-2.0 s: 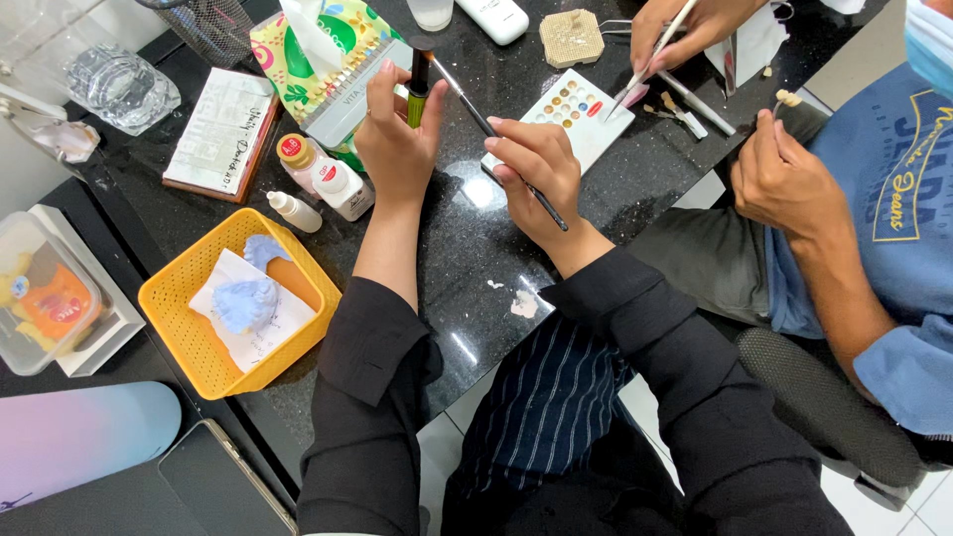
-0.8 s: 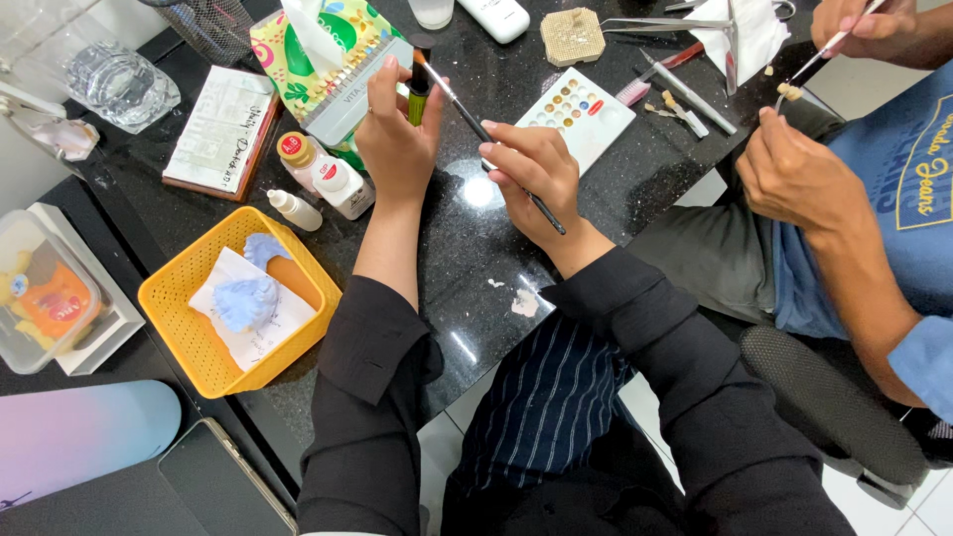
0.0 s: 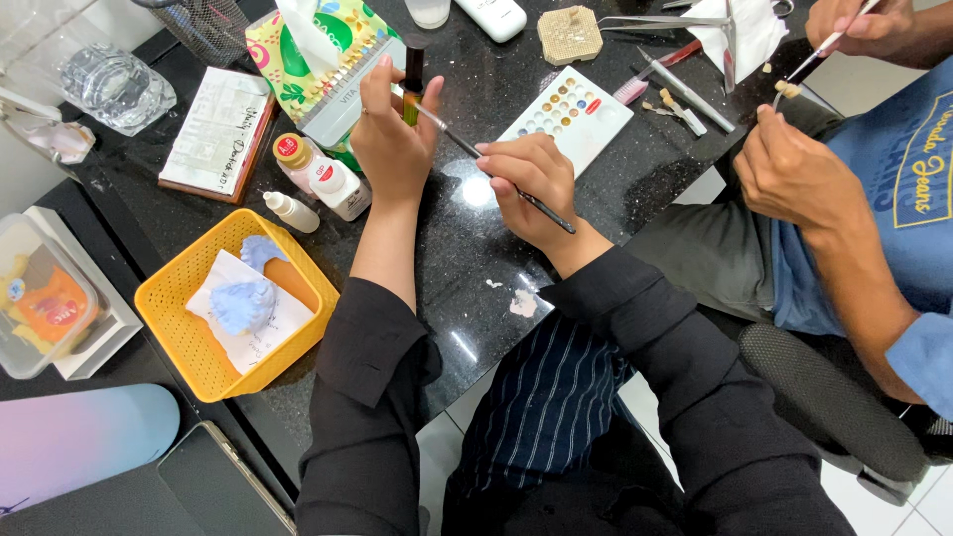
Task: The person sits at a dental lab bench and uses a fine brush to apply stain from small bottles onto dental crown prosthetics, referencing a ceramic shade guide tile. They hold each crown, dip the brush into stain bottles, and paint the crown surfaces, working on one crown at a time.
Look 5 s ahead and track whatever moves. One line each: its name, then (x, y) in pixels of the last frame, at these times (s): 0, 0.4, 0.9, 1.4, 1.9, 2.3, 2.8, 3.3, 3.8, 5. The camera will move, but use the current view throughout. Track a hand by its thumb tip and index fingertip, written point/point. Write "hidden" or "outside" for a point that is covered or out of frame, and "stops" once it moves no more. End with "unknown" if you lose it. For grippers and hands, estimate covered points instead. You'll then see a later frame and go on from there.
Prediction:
black-handled fine brush: (479, 156) (497, 179) (499, 188) (523, 199) (536, 174) (521, 184) (511, 181) (505, 179) (509, 191) (517, 195)
green syringe with black plunger: (412, 94) (394, 99) (370, 103) (368, 103) (385, 105) (404, 111) (403, 112) (394, 107) (383, 106) (397, 105)
left hand: (438, 81)/(378, 60) (412, 80)/(353, 45) (377, 81)/(319, 63) (389, 90)/(320, 74) (408, 93)/(346, 75) (429, 93)/(379, 77) (434, 94)/(382, 80) (418, 86)/(362, 74) (403, 86)/(340, 71) (421, 90)/(362, 73)
right hand: (487, 173)/(485, 162) (497, 189)/(490, 174) (500, 197)/(492, 188) (508, 187)/(511, 196) (537, 167)/(529, 171) (508, 168)/(513, 181) (510, 194)/(503, 171) (510, 205)/(499, 175) (504, 196)/(497, 189) (507, 184)/(506, 193)

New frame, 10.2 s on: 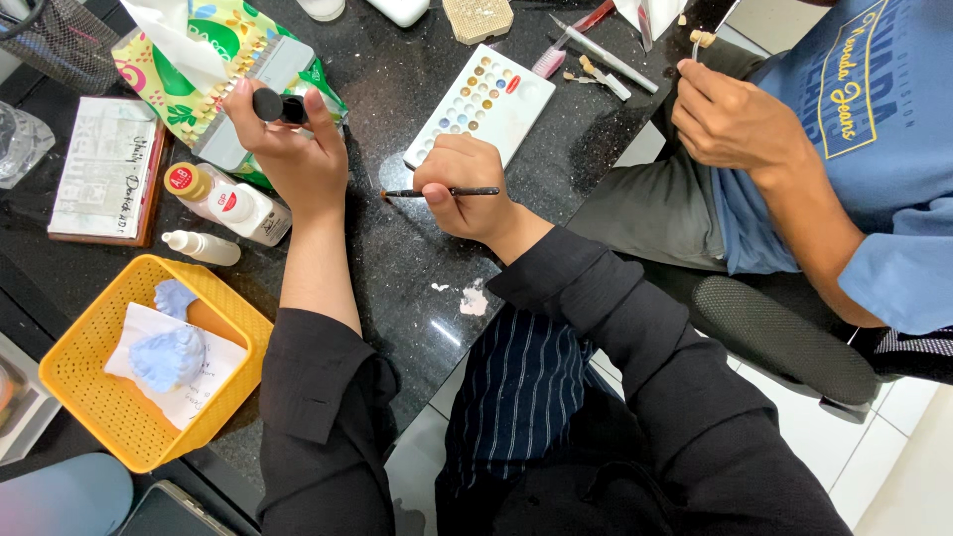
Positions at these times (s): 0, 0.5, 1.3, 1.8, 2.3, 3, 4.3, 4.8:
black-handled fine brush: (438, 192) (440, 192) (440, 190) (438, 191) (436, 193) (436, 193) (403, 263) (428, 360)
green syringe with black plunger: (292, 110) (307, 112) (251, 77) (259, 88) (267, 88) stops
left hand: (316, 92)/(239, 83) (337, 102)/(278, 99) (298, 94)/(303, 73) (301, 101)/(306, 83) (315, 102)/(284, 50) (318, 106)/(283, 49) (324, 106)/(293, 50) (325, 107)/(296, 50)
right hand: (422, 185)/(428, 191) (425, 184)/(429, 191) (423, 183)/(427, 190) (419, 184)/(426, 190) (419, 187)/(424, 191) (419, 186)/(424, 191) (386, 315)/(391, 258) (487, 454)/(440, 403)

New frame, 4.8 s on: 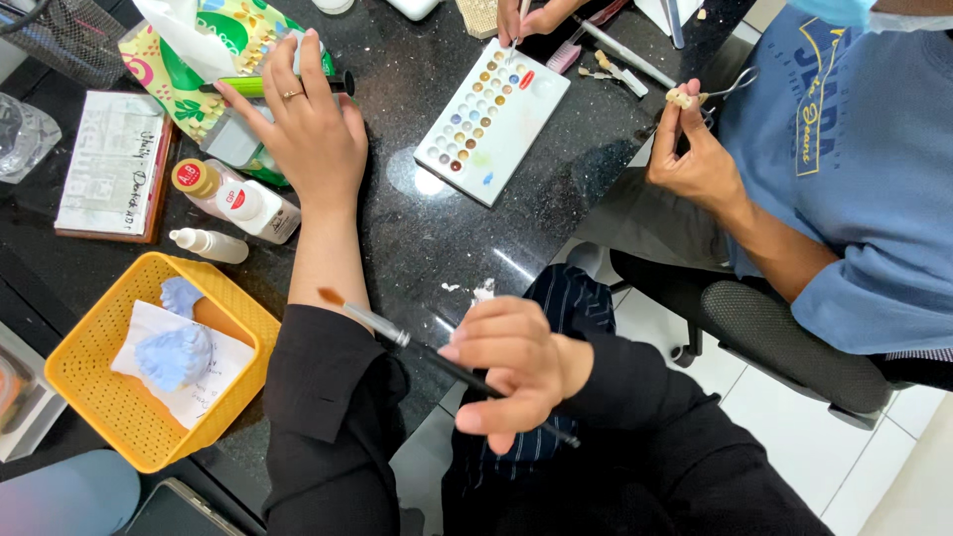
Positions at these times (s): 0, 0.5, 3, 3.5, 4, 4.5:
black-handled fine brush: (444, 365) (310, 383) (295, 379) stops
green syringe with black plunger: (278, 85) (279, 86) (269, 105) stops
left hand: (336, 102)/(307, 43) (338, 106)/(313, 52) (324, 127)/(304, 80) stops
right hand: (504, 463)/(457, 410) (343, 412)/(298, 409) (329, 438)/(282, 405) stops

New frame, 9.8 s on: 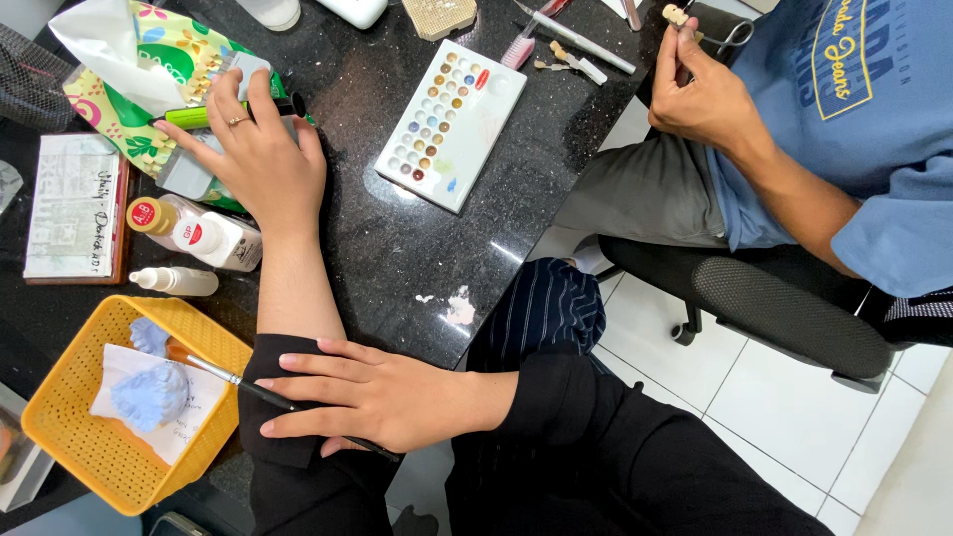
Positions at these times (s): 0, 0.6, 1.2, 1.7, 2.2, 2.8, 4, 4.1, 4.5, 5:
black-handled fine brush: (278, 400) (278, 400) (278, 402) (279, 402) (475, 290) (443, 277) (598, 66) (615, 90) (488, 200) (453, 235)
dental crowns on small holder sticks: (567, 63) (567, 63) (567, 63) (567, 63) (567, 63) (567, 63) (567, 63) (564, 125) (412, 254) (346, 196)
left hand: (292, 133)/(265, 87) (292, 135)/(265, 88) (290, 134)/(264, 87) (293, 132)/(269, 85) (305, 121)/(270, 72) (289, 132)/(266, 72) (311, 134)/(284, 84) (335, 148)/(306, 104) (442, 260)/(441, 228) (369, 209)/(396, 206)
right hand: (323, 460)/(267, 431) (322, 459)/(267, 430) (322, 460)/(265, 431) (324, 455)/(270, 430) (501, 331)/(462, 287) (444, 300)/(437, 292) (593, 127)/(574, 85) (596, 141)/(583, 104) (478, 261)/(456, 251) (462, 271)/(447, 225)

